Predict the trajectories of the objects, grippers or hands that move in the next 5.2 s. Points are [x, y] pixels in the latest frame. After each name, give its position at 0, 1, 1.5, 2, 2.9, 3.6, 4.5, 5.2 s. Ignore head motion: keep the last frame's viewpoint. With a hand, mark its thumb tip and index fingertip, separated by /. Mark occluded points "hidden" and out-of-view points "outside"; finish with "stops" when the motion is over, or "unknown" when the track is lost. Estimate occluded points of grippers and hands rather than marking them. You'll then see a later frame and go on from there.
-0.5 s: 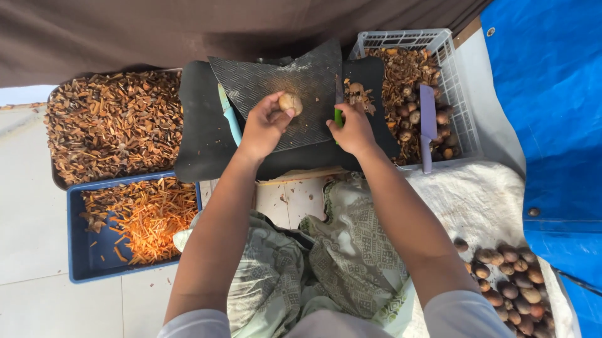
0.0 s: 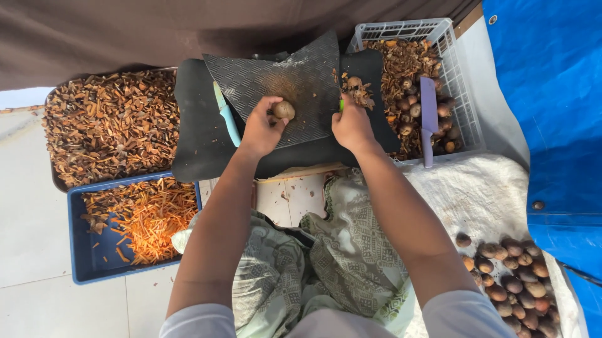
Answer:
green-handled paring knife: [340, 97] [300, 111] [299, 113] [300, 116] [301, 114] [302, 112] [306, 113] [305, 108]
round tan nut: [284, 111] [287, 107] [289, 107] [290, 107] [292, 106] [291, 104] [295, 108] [297, 108]
left hand: [285, 121]/[281, 99] [284, 113]/[279, 100] [286, 113]/[279, 102] [286, 113]/[279, 103] [287, 108]/[283, 102] [285, 105]/[282, 101] [295, 118]/[288, 107] [294, 113]/[287, 109]
right hand: [341, 114]/[344, 95] [307, 130]/[311, 129] [306, 132]/[310, 131] [309, 136]/[315, 132] [313, 131]/[314, 125] [315, 129]/[314, 113] stops

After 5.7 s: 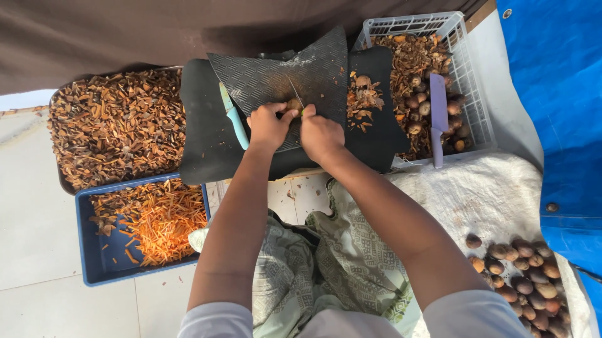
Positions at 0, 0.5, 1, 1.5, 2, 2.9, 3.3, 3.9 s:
round tan nut: [294, 107] [292, 103] [279, 105] [281, 106] [283, 109] [281, 105] stops
left hand: [294, 113]/[285, 106] [296, 113]/[286, 101] [283, 115]/[270, 100] [280, 106]/[272, 103] [280, 110]/[274, 104] [276, 101]/[272, 101] [272, 97]/[272, 101] [278, 111]/[275, 94]
right hand: [307, 120]/[316, 111] [303, 117]/[310, 117] [312, 117]/[315, 118] [305, 130]/[309, 129] stops

